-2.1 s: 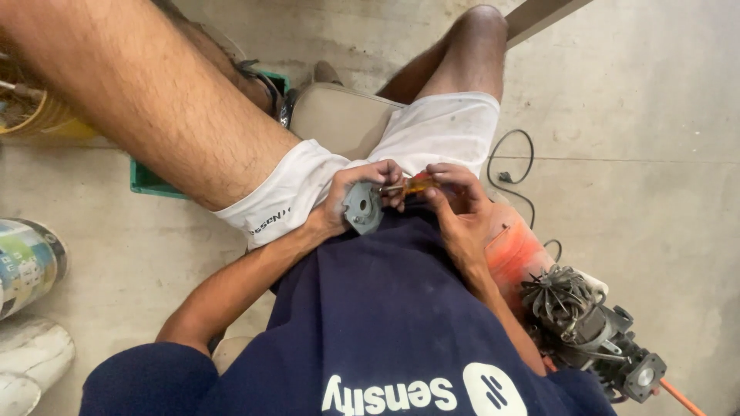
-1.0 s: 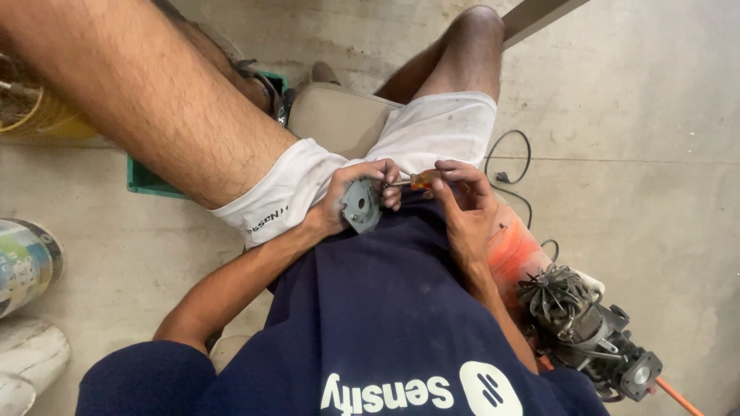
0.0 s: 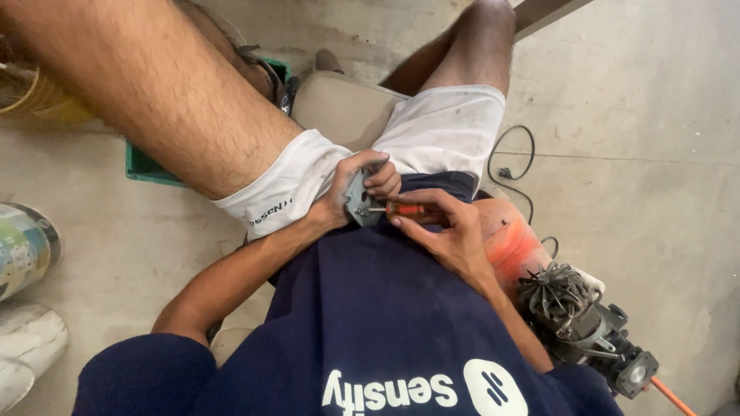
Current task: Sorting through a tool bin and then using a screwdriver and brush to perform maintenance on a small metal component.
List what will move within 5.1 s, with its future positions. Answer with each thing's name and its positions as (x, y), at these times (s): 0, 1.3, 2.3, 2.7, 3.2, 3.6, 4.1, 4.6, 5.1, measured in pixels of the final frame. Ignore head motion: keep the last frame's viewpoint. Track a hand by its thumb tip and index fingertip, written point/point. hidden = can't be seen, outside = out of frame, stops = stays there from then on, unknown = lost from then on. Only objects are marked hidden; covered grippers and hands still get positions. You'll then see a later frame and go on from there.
stubby orange-handled screwdriver: (401, 209) (388, 228) (393, 215) (390, 215) (386, 210) (382, 211) (376, 208) (391, 199) (388, 191)
right hand: (393, 224)/(400, 199) (387, 211)/(386, 215) (389, 215)/(381, 217) (382, 215)/(377, 222) (371, 219)/(371, 210) (370, 220)/(367, 209) (381, 208)/(383, 202) (381, 209)/(387, 177) (401, 200)/(407, 173)

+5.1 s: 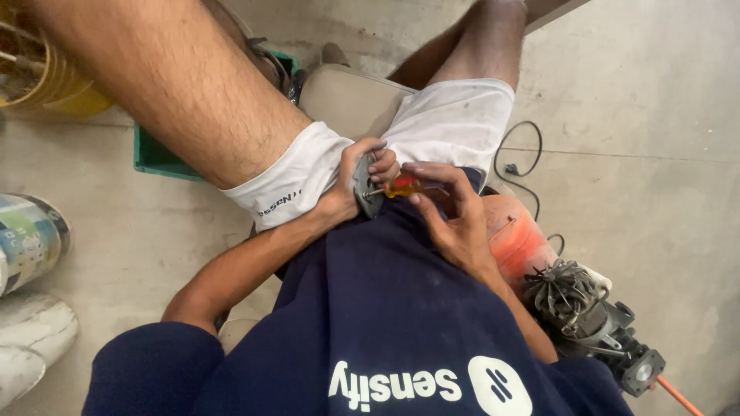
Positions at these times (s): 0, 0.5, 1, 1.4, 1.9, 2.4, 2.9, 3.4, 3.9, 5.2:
stubby orange-handled screwdriver: (398, 187) (403, 189) (403, 193) (403, 189) (401, 190) (400, 193) (403, 189) (405, 206) (387, 205) hidden
left hand: (380, 142)/(366, 166) (381, 144)/(368, 168) (382, 143)/(368, 168) (382, 143)/(369, 168) (381, 142)/(367, 167) (381, 141)/(367, 167) (381, 142)/(367, 167) (382, 141)/(368, 167) (381, 142)/(367, 169) (398, 147)/(379, 173)
right hand: (411, 195)/(417, 168) (419, 194)/(426, 173) (424, 193)/(431, 165) (428, 185)/(428, 173) (422, 194)/(432, 178) (417, 200)/(422, 184) (414, 199)/(421, 165) (398, 217)/(386, 184) (373, 206)/(374, 199) (386, 232)/(380, 222)

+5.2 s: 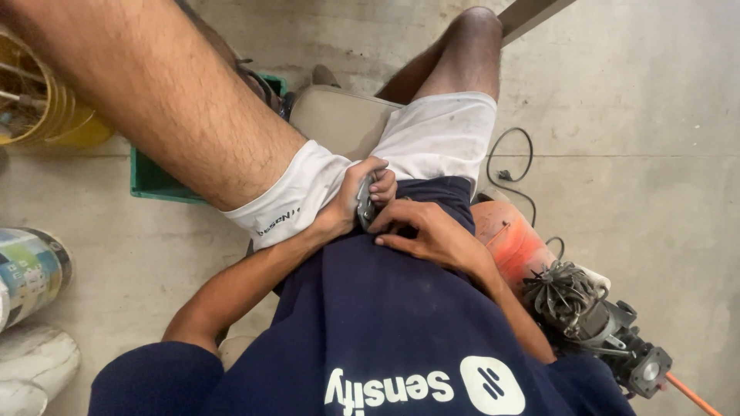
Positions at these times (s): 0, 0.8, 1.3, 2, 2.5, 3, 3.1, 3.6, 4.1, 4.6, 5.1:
gray metal valve plate: (364, 202) (363, 206) (366, 204) (357, 208) (351, 200) (366, 200) (373, 200) (393, 190) (407, 185) stops
stubby orange-handled screwdriver: hidden (390, 222) (403, 213) (412, 206) (416, 214) hidden hidden hidden hidden hidden hidden
shiny curved metal strip: hidden hidden hidden (383, 218) (383, 210) (397, 199) (406, 201) (424, 194) (436, 188) stops
left hand: (386, 158)/(369, 184) (385, 162)/(370, 185) (380, 165)/(392, 177) (361, 173)/(390, 166) (344, 155)/(378, 145) (353, 131)/(385, 147) (364, 124)/(391, 140) outside outside outside outside
right hand: (378, 241)/(372, 231) (400, 235)/(392, 224) (394, 199)/(394, 182) (407, 218)/(405, 198) (397, 226)/(390, 221) (387, 215)/(392, 230) (397, 216)/(393, 227) (415, 210)/(414, 220) (428, 205)/(423, 217) stops

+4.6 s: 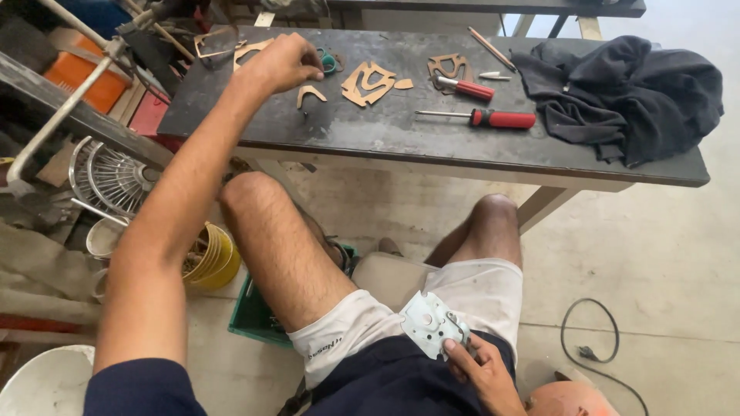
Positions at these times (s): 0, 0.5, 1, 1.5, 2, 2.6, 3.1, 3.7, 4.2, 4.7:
gray metal valve plate: (432, 325) (432, 328) (435, 332) (435, 330) (419, 326) (397, 325) (357, 391) (372, 404) (373, 388) (374, 380)
shiny curved metal strip: (460, 330) (460, 333) (463, 337) (456, 335) (448, 332) (457, 378) (459, 368) (446, 353) (448, 337) (443, 342)
thin dark curved metal strip: hidden hidden hidden hidden hidden hidden hidden hidden (435, 326) (452, 356)
left hand: (313, 81)/(315, 74) (301, 121)/(309, 114) (287, 113)/(295, 100) (319, 151)/(318, 148) (424, 321)/(420, 318) (401, 302)/(400, 310) (418, 349)/(420, 358) (412, 355)/(415, 358) (403, 333)/(408, 336) (406, 345)/(417, 339)
right hand: (451, 347)/(448, 359) (449, 348)/(447, 360) (451, 350)/(449, 362) (452, 353)/(449, 361) (432, 341)/(438, 349) (466, 365)/(455, 352) (473, 357)/(460, 349) (452, 339)/(445, 337) (452, 347)/(442, 347) (456, 344)/(440, 344)

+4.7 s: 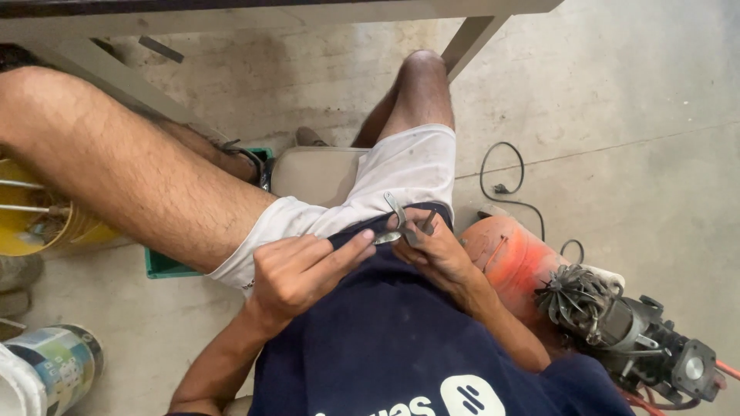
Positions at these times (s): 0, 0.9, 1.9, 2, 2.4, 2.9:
gray metal valve plate: (335, 285) (333, 272) (334, 274) (325, 271) (329, 282) (308, 267)
thin dark curved metal strip: (408, 235) (388, 251) (384, 241) stops
left hand: (362, 238)/(373, 228) (361, 237)/(361, 215) (347, 200)/(362, 213) (344, 200)/(354, 208) (357, 221)/(357, 220) (318, 191)/(338, 201)
right hand: (410, 222)/(393, 227) (392, 228)/(394, 228) (383, 220)/(393, 224) stops

